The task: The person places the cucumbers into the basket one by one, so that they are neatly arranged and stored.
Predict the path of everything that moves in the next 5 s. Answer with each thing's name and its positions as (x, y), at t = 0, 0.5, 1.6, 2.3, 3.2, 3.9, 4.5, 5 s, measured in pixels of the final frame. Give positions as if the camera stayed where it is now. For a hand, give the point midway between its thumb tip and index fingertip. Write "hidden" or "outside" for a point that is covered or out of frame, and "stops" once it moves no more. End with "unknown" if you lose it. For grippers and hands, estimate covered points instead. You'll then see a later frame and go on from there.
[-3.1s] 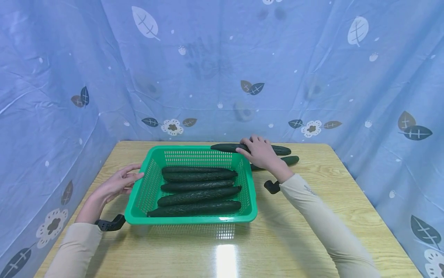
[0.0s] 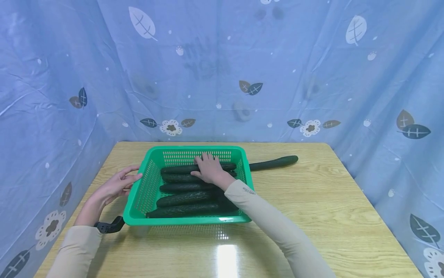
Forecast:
dark green cucumber: (267, 164) (267, 164) (267, 164) (267, 164) (267, 164) (267, 164) (270, 164) (276, 156)
right hand: (194, 169) (201, 164) (230, 148) (248, 151) (264, 160) (264, 166) (266, 163) (270, 154)

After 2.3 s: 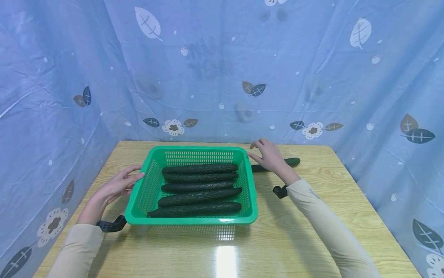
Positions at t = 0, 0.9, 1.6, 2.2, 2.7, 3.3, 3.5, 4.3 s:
dark green cucumber: (268, 166) (268, 166) (269, 166) (273, 165) (279, 158) (281, 150) (280, 148) (258, 146)
right hand: (251, 152) (266, 162) (266, 167) (268, 164) (273, 156) (273, 148) (272, 147) (251, 146)

